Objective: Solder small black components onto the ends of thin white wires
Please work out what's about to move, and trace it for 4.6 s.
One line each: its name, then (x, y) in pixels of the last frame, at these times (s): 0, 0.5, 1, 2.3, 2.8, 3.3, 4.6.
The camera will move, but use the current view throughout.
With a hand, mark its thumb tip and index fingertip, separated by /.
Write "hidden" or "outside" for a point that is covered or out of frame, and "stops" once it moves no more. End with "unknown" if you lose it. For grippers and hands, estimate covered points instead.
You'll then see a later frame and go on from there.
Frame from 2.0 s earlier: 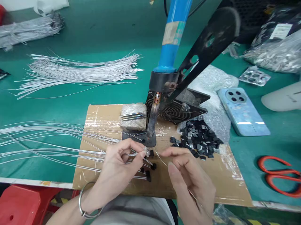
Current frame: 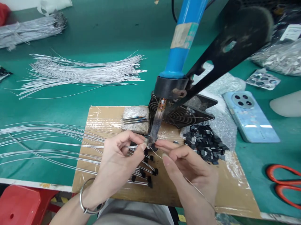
thin silver solder wire: (184, 178) (183, 178) (182, 179) (182, 180) (180, 179) (179, 179) (177, 178)
right hand: (165, 153)/(167, 165) (163, 154)/(168, 166) (162, 155)/(167, 168) (163, 156)/(166, 167) (162, 155)/(165, 165) (160, 156)/(164, 167) (159, 156)/(160, 163)

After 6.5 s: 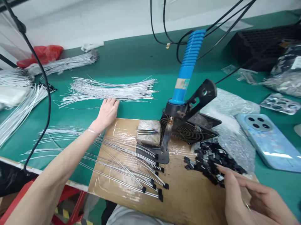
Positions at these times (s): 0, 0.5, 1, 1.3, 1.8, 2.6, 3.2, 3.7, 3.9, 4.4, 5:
thin silver solder wire: hidden (249, 202) (203, 198) (178, 196) (178, 196) (189, 196) (189, 196) (194, 187) (192, 196) stops
pair of thin white wires: hidden (86, 110) (79, 126) (92, 138) (98, 140) (89, 147) (104, 151) (103, 153) stops
left hand: (119, 107)/(121, 104) (114, 102)/(118, 101) (107, 142)/(107, 146) (116, 161)/(117, 167) (128, 168)/(128, 175) (125, 157)/(129, 159) (162, 175)/(164, 182) (158, 171)/(158, 180) stops

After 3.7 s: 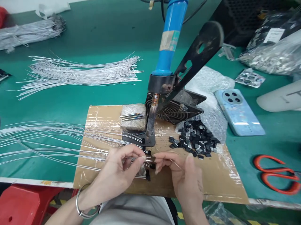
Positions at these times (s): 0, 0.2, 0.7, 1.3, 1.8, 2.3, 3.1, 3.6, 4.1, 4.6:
thin silver solder wire: (177, 166) (175, 174) (176, 174) (174, 173) (176, 172) (175, 171) (174, 172) (174, 174) (177, 171) (177, 171)
left hand: (144, 157)/(144, 164) (145, 157)/(147, 164) (145, 158)/(145, 165) (144, 159)/(145, 166) (145, 162)/(144, 171) (144, 158)/(145, 168) (143, 155)/(142, 163) (144, 157)/(146, 165) stops
right hand: (187, 154)/(157, 157) (156, 161)/(152, 163) (155, 161)/(152, 166) (152, 162)/(149, 161) (152, 163)/(150, 166) (154, 160)/(150, 164) (154, 159)/(149, 159) (152, 160)/(149, 160) (152, 161)/(152, 165) (154, 160)/(150, 162)

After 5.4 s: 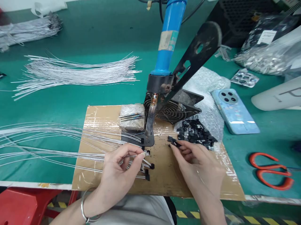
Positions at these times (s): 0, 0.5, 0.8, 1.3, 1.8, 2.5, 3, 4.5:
thin silver solder wire: (198, 173) (204, 170) (192, 167) (180, 173) (178, 173) (178, 173) (177, 174) (176, 177)
pair of thin white wires: (79, 154) (79, 153) (79, 152) (80, 151) (81, 151) (82, 151) (83, 151) (81, 146)
small black component: (172, 142) (175, 145) (167, 154) (149, 156) (149, 156) (148, 157) (148, 158) (148, 148)
left hand: (142, 154)/(144, 158) (141, 154)/(142, 158) (140, 155)/(142, 159) (143, 156)/(144, 162) (143, 158)/(144, 163) (144, 156)/(144, 162) (144, 158)/(145, 165) (144, 148)/(145, 153)
right hand: (176, 145)/(178, 143) (177, 145)/(178, 145) (167, 153)/(170, 152) (154, 155)/(151, 155) (152, 154)/(149, 154) (152, 155)/(150, 154) (151, 157)/(149, 152) (162, 157)/(164, 170)

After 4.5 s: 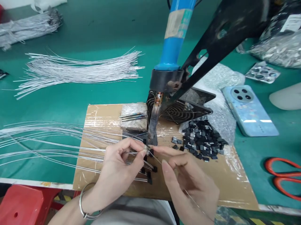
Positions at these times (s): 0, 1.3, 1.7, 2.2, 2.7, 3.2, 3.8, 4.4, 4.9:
thin silver solder wire: (181, 184) (181, 171) (181, 172) (181, 172) (180, 172) (180, 173) (179, 172) (177, 174) (176, 174)
pair of thin white wires: (79, 148) (79, 142) stops
small black component: (150, 151) (149, 141) stops
left hand: (145, 151)/(146, 156) (144, 141)/(145, 145) stops
right hand: (165, 162)/(168, 176) (163, 150)/(167, 163) (163, 149)/(167, 163) (162, 150)/(166, 163) (161, 150)/(165, 162) (161, 151)/(165, 163) (160, 151)/(164, 161) (158, 153)/(162, 161) (158, 153)/(162, 163)

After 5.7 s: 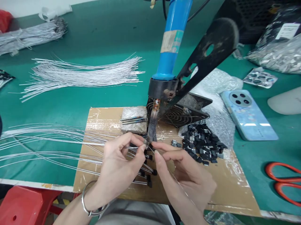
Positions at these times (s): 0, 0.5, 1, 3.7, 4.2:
left hand: (144, 147)/(147, 151) (144, 147)/(147, 152) (143, 148)/(147, 153) (101, 87)/(105, 88) (109, 91)/(110, 87)

